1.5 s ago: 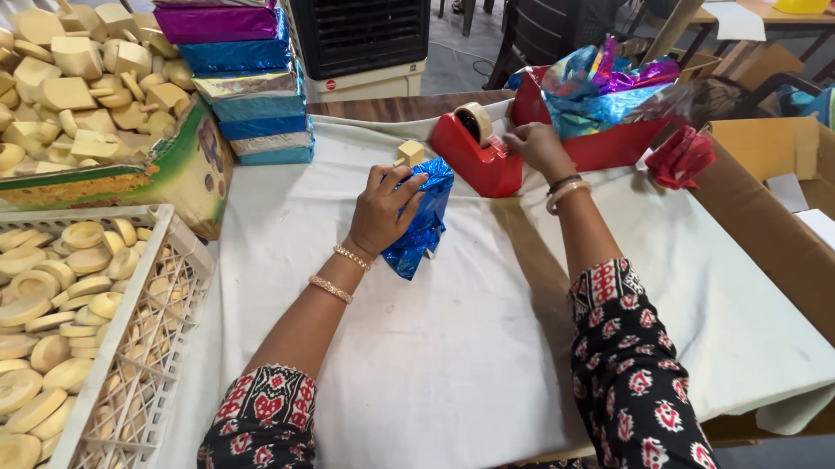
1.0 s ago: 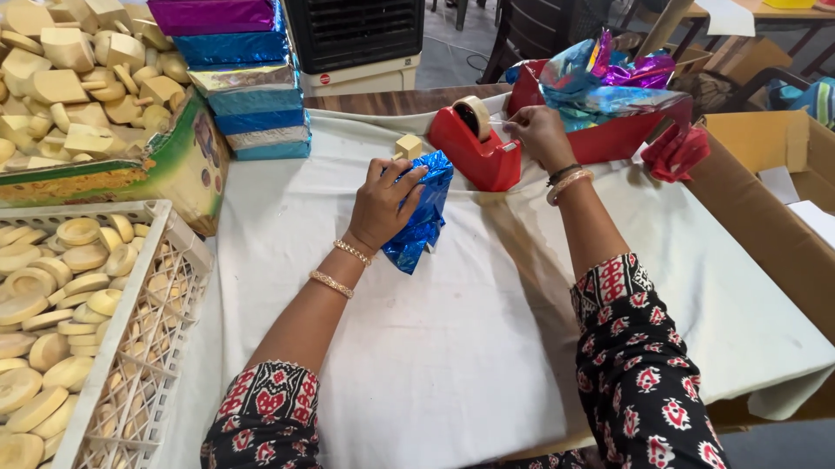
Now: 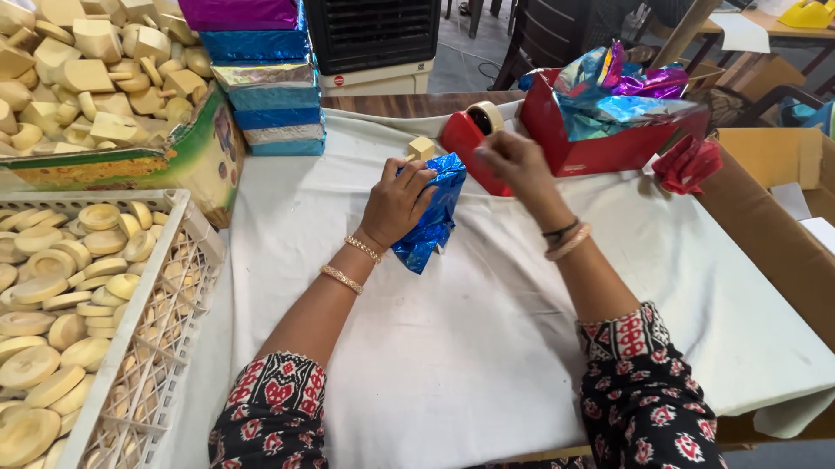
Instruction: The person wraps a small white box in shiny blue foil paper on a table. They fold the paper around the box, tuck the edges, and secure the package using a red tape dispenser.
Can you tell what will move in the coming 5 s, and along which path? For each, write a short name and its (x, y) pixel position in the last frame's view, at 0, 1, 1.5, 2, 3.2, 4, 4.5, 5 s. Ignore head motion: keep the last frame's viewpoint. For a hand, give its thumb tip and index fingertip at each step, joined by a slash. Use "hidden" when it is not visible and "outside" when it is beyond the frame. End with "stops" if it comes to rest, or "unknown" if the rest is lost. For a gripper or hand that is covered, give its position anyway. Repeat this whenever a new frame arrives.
box wrapped in blue foil: (429, 211) (428, 213) (426, 174) (422, 138) (434, 197) stops
left hand: (435, 187)/(434, 172) (434, 186)/(429, 169) (409, 154)/(393, 131) (386, 157)/(364, 142) (439, 196)/(408, 139) (444, 192)/(414, 139) stops
right hand: (482, 149)/(483, 150) (445, 182)/(442, 167) (475, 154)/(471, 137) (434, 184)/(430, 163) (442, 194)/(442, 173) (454, 209)/(450, 159) (453, 177)/(456, 159) (476, 157)/(480, 145)

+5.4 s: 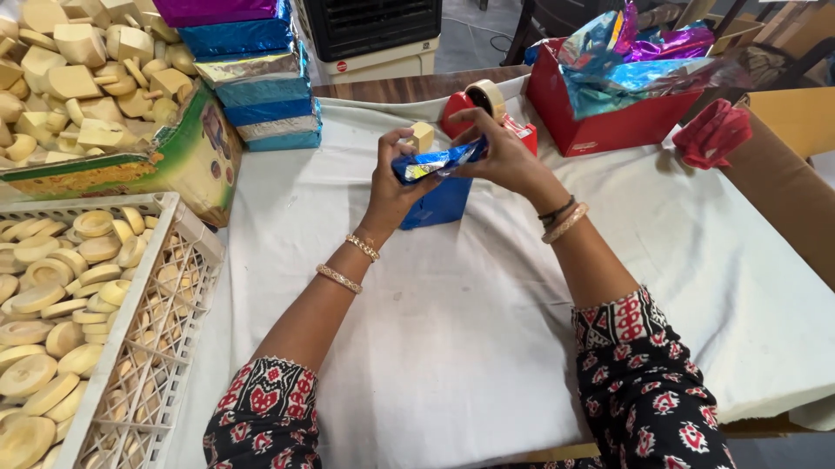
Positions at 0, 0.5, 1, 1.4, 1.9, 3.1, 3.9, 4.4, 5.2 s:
left hand: (443, 177)/(411, 132) (408, 155)/(399, 147) (414, 156)/(413, 142) (419, 140)/(414, 138) (438, 165)/(432, 165) (446, 210)/(436, 164) (451, 207)/(438, 171) (448, 201)/(434, 165) (399, 157)/(393, 133)
right hand: (452, 177)/(454, 120) (445, 178)/(443, 138) (436, 167)/(440, 144) (436, 167)/(440, 139) (437, 161)/(438, 132) (449, 149)/(462, 121) (457, 152)/(461, 118) (448, 153)/(454, 121) (446, 170)/(419, 164)

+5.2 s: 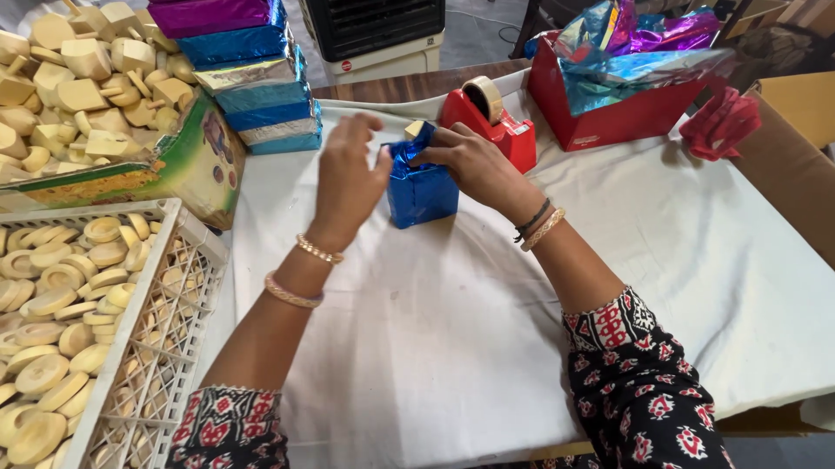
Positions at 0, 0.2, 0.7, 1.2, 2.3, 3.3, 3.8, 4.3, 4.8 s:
left hand: (392, 153)/(385, 129) (391, 170)/(366, 154) (384, 136)/(371, 134) (388, 160)/(375, 155) (386, 159)/(386, 154) (386, 164)/(396, 147) (392, 169)/(407, 156) (382, 145)/(380, 123) (399, 156)/(401, 133)
right hand: (441, 166)/(413, 160) (439, 164)/(407, 161) (437, 162)/(404, 156) (433, 160)/(402, 150) (425, 163)/(398, 153) (433, 157)/(407, 141) (440, 153)/(425, 125) (436, 137)/(431, 110) (426, 139)/(421, 124)

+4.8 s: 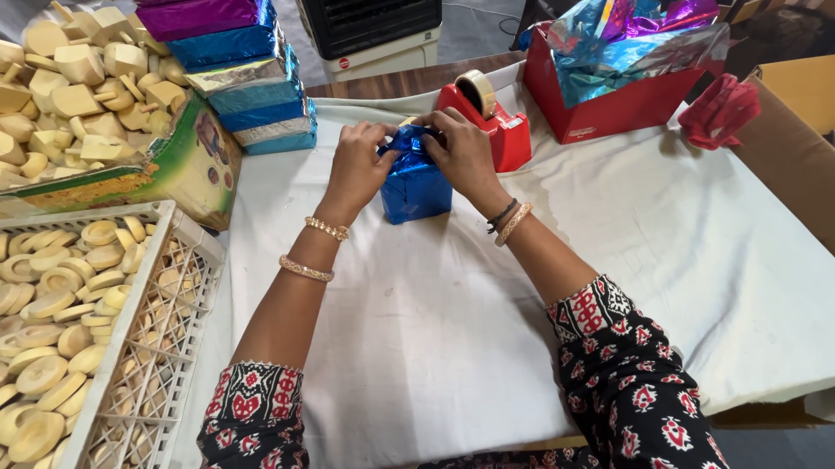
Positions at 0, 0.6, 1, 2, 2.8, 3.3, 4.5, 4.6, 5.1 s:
left hand: (396, 154)/(398, 131) (392, 151)/(389, 138) (388, 149)/(397, 143) (396, 163)/(400, 157) (393, 172)/(391, 159) (418, 167)/(419, 143) stops
right hand: (423, 137)/(418, 121) (429, 138)/(432, 134) (431, 140)/(431, 137) (436, 157)/(428, 150) (432, 173)/(422, 154) (432, 167)/(431, 146) (512, 101)/(520, 102) (514, 102)/(521, 102) (531, 106)/(535, 100)

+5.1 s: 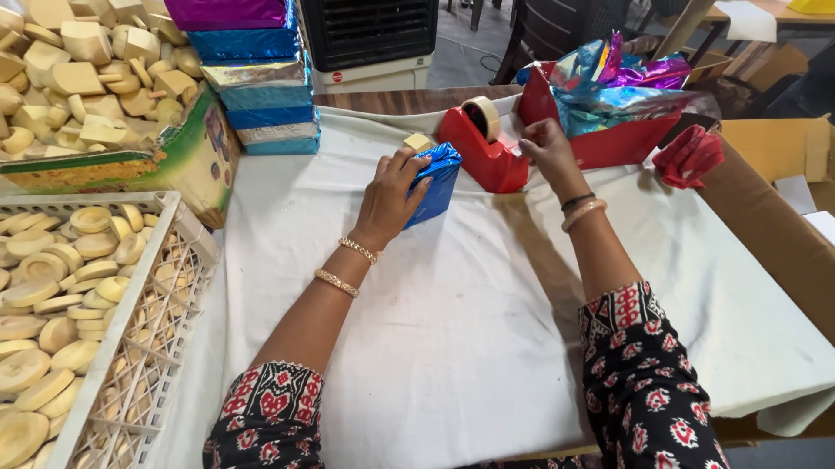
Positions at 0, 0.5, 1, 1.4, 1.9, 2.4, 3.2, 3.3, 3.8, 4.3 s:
box wrapped in blue foil: (431, 184) (431, 181) (432, 184) (428, 184) (429, 182) (429, 184) (418, 158) (424, 153) (411, 144) (416, 133)
left hand: (428, 181)/(428, 158) (428, 180)/(425, 162) (429, 181)/(419, 163) (428, 179)/(416, 161) (429, 180)/(430, 152) (428, 178)/(428, 154) (437, 195)/(447, 174) (421, 189)/(429, 158) (393, 169)/(405, 150) (391, 173)/(403, 140)
right hand: (523, 138)/(527, 133) (511, 178)/(513, 179) (437, 146)/(449, 152) (424, 156)/(436, 139) (437, 164)/(448, 152) (436, 172)/(445, 157) (459, 135)/(451, 134) (462, 132)/(453, 133) (462, 127)/(440, 142) (452, 130)/(452, 131)

